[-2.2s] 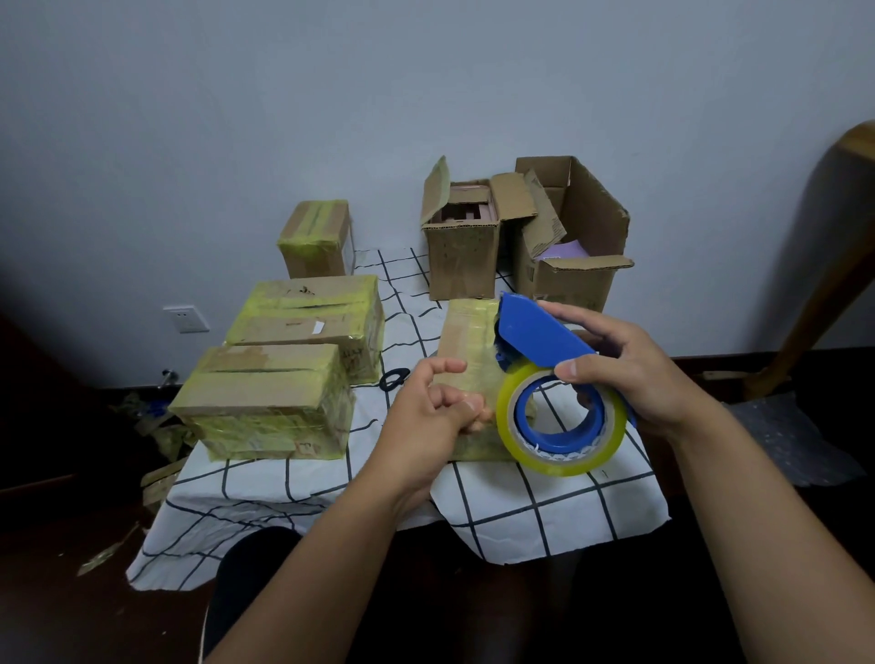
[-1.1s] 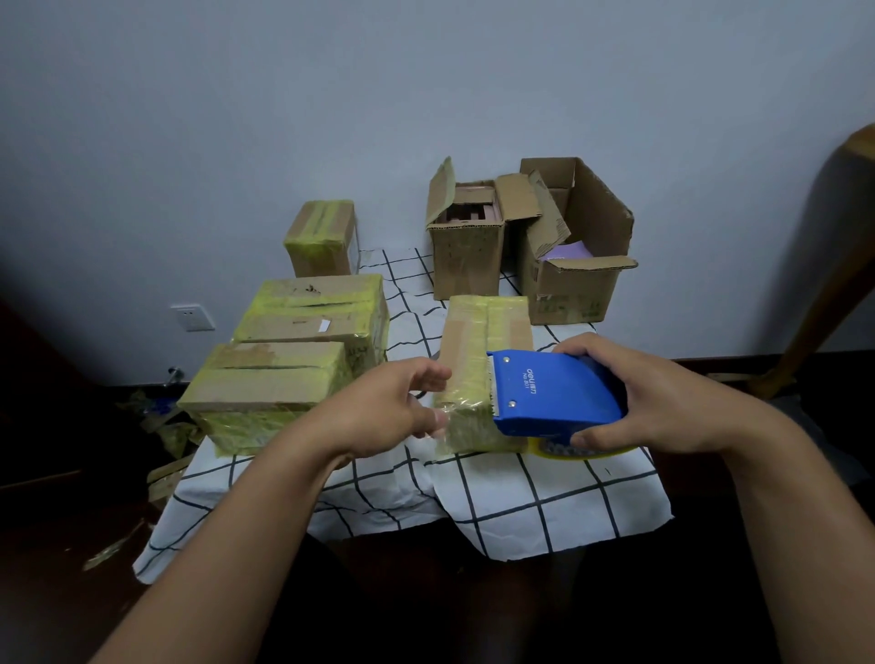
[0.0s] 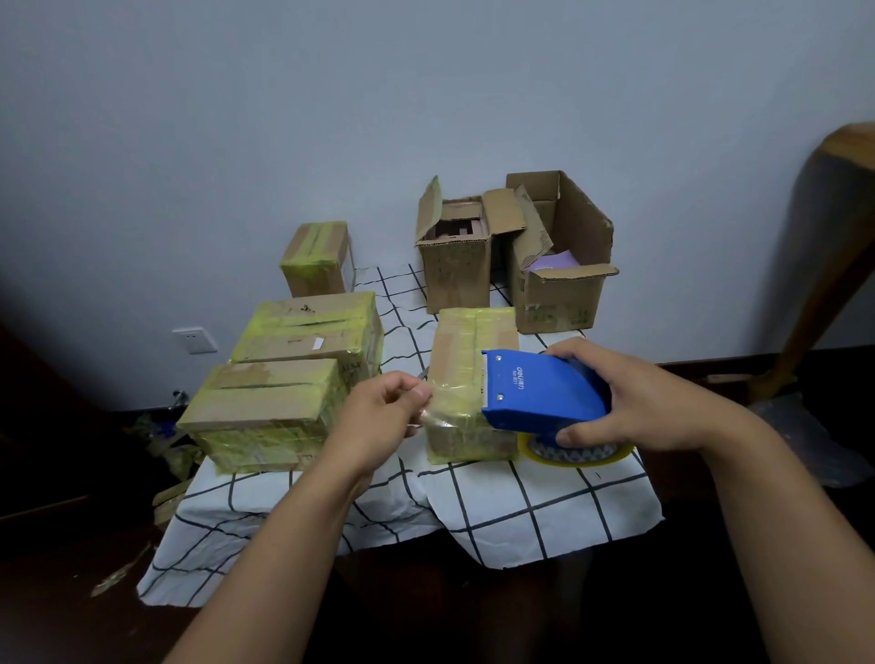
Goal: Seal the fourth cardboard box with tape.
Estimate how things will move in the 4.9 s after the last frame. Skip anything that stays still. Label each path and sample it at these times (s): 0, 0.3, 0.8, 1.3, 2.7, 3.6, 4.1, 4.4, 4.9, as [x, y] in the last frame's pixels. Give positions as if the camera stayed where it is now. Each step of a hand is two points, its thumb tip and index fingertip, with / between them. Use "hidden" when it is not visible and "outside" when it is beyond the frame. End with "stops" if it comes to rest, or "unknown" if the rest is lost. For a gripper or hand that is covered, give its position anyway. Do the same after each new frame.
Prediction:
blue tape dispenser with yellow tape roll: [550, 403] [552, 405] [555, 405] [550, 406] [555, 404] [553, 418] [604, 428] [593, 437] [600, 463]
left hand: [421, 388]/[433, 399] [419, 395]/[430, 395] [405, 390]/[416, 398] [415, 401]/[420, 413] [450, 426]/[458, 405] [443, 431]/[457, 408] [469, 447]/[478, 405] [472, 453]/[481, 409] [455, 461]/[481, 409]
right hand: [553, 441]/[539, 370] [552, 438]/[537, 367] [551, 433]/[532, 359] [542, 425]/[518, 354] [548, 425]/[527, 355] [549, 440]/[528, 365] [597, 452]/[567, 367] [588, 458]/[544, 382] [571, 467]/[539, 419]

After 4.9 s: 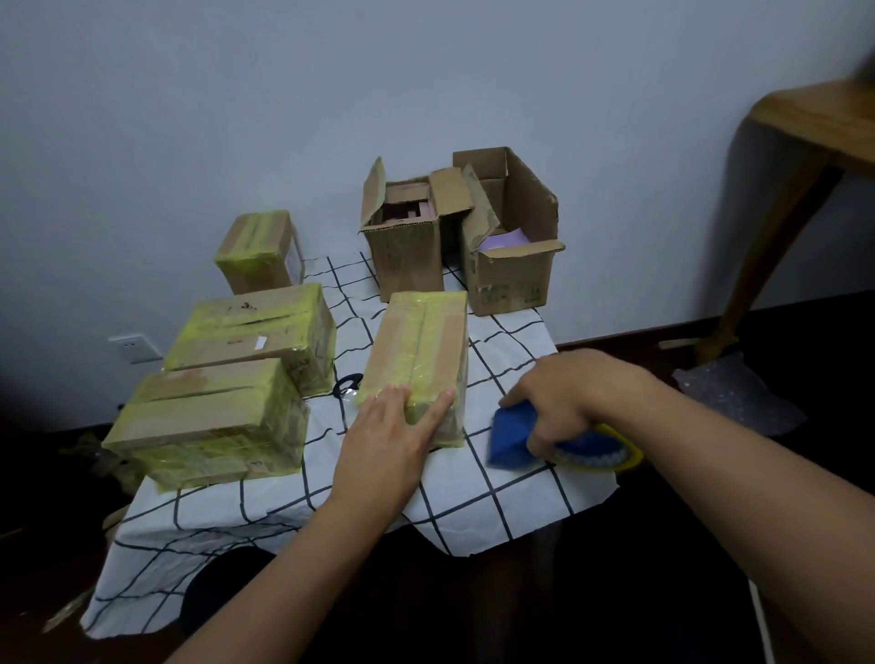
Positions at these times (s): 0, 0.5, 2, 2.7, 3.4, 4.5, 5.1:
blue tape dispenser with yellow tape roll: [554, 441] [517, 363] [505, 368] stops
left hand: [412, 452]/[435, 398] [442, 435]/[437, 386] [452, 443]/[439, 403] [460, 441]/[433, 391] [351, 399]/[360, 412] [360, 411]/[354, 386] [369, 409]/[364, 393]
right hand: [525, 448]/[494, 402] [499, 363]/[523, 304] [494, 375]/[525, 321] stops

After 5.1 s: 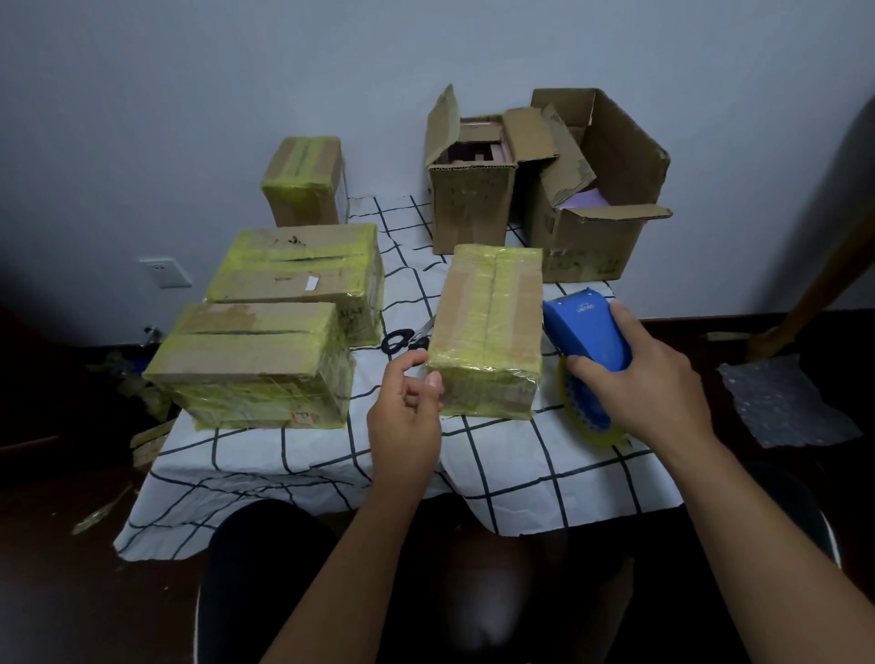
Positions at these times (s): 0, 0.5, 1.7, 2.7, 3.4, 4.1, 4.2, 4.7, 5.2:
left hand: [432, 372]/[430, 354] [432, 368]/[430, 349] [443, 384]/[431, 364] [452, 364]/[448, 338] [483, 362]/[461, 344] [512, 362]/[484, 346] [520, 370]/[486, 346] [509, 358]/[489, 349] [525, 365]/[487, 350]

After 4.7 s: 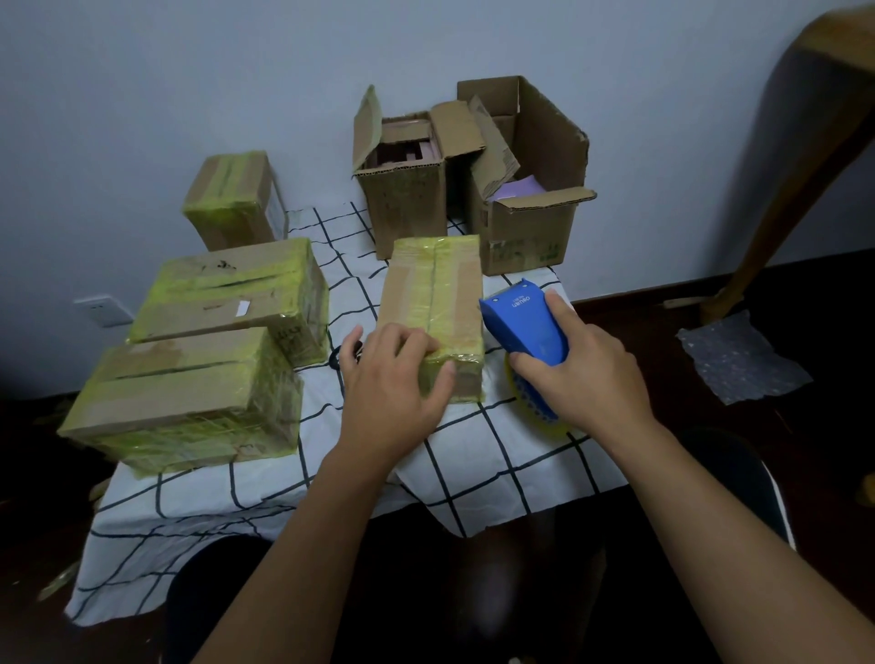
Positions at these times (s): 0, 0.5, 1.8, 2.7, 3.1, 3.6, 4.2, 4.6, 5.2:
left hand: [449, 360]/[429, 353] [466, 365]/[428, 354] [483, 369]/[481, 360] [485, 357]/[473, 336] [486, 354]/[478, 338] [485, 360]/[478, 344] [442, 363]/[442, 337] [388, 359]/[396, 338] [430, 355]/[434, 355]

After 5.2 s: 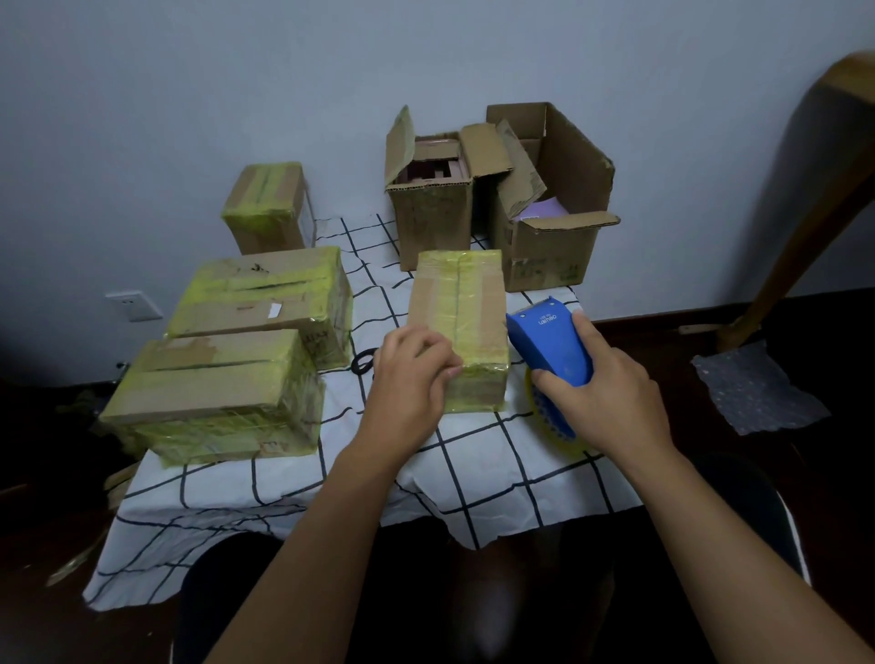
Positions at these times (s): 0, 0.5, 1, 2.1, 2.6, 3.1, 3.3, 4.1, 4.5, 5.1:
blue tape dispenser with yellow tape roll: [551, 356] [552, 356] [556, 352] [674, 326] [665, 316] [605, 333] [578, 343] [553, 346] [457, 267] [456, 285]
low closed cardboard box with yellow tape: [458, 329] [458, 329] [460, 320] [485, 350] [482, 337] [456, 342] [457, 341] [406, 258] [312, 132] [330, 142]
left hand: [453, 366]/[456, 366] [488, 368]/[485, 364] [523, 358]/[487, 318] [462, 356]/[494, 322] [541, 373]/[528, 369] [475, 382]/[471, 352] [491, 373]/[479, 379] [412, 313]/[411, 250] [319, 187]/[314, 125] [336, 169]/[338, 138]
right hand: [540, 367]/[582, 304] [540, 368]/[584, 306] [543, 364]/[591, 303] [661, 320]/[741, 263] [654, 314]/[731, 251] [595, 336]/[659, 273] [561, 347]/[622, 285] [539, 343]/[586, 289] [442, 274]/[481, 214] [447, 286]/[477, 238]

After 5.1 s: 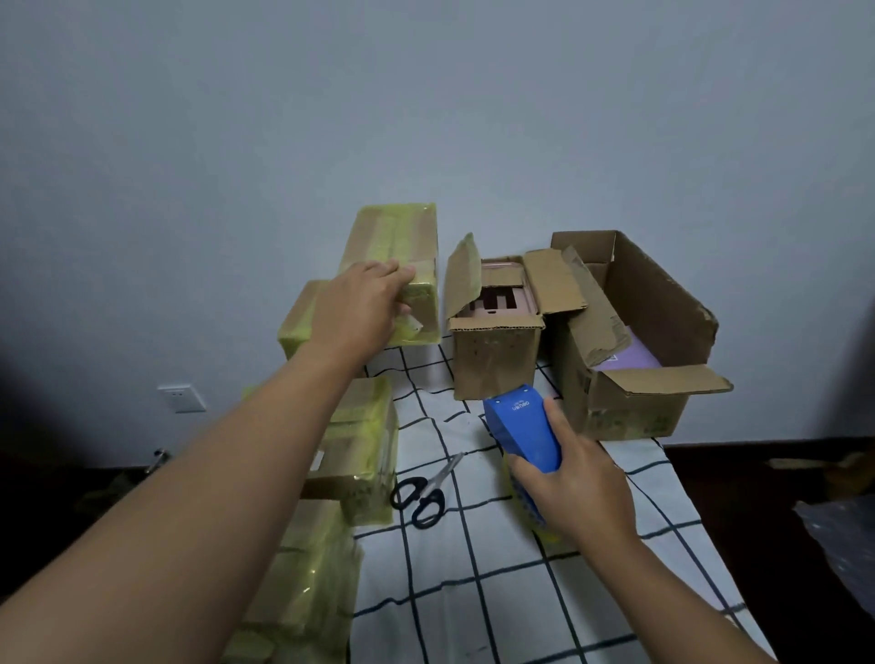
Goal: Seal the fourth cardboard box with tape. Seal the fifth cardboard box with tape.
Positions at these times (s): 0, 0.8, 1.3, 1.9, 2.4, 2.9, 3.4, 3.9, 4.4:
blue tape dispenser with yellow tape roll: [526, 446] [525, 443] [524, 443] [527, 442] [535, 451] [705, 564] outside outside outside
low closed cardboard box with yellow tape: [394, 270] [405, 332] stops
open cardboard box with pink item inside: [495, 324] [495, 324] [495, 324] [514, 324] [528, 346] [584, 583] outside hidden hidden
left hand: [399, 307]/[404, 276] [403, 351]/[412, 342] [479, 352]/[489, 289] [464, 327]/[485, 305] [459, 341]/[483, 307] [470, 462]/[498, 404] [492, 615]/[515, 588] [588, 653]/[569, 510] outside/[593, 598]
right hand: [517, 448]/[552, 390] [518, 451]/[553, 390] [521, 451]/[554, 392] [521, 450]/[556, 393] [526, 471]/[572, 402] [676, 594]/[767, 449] outside outside outside

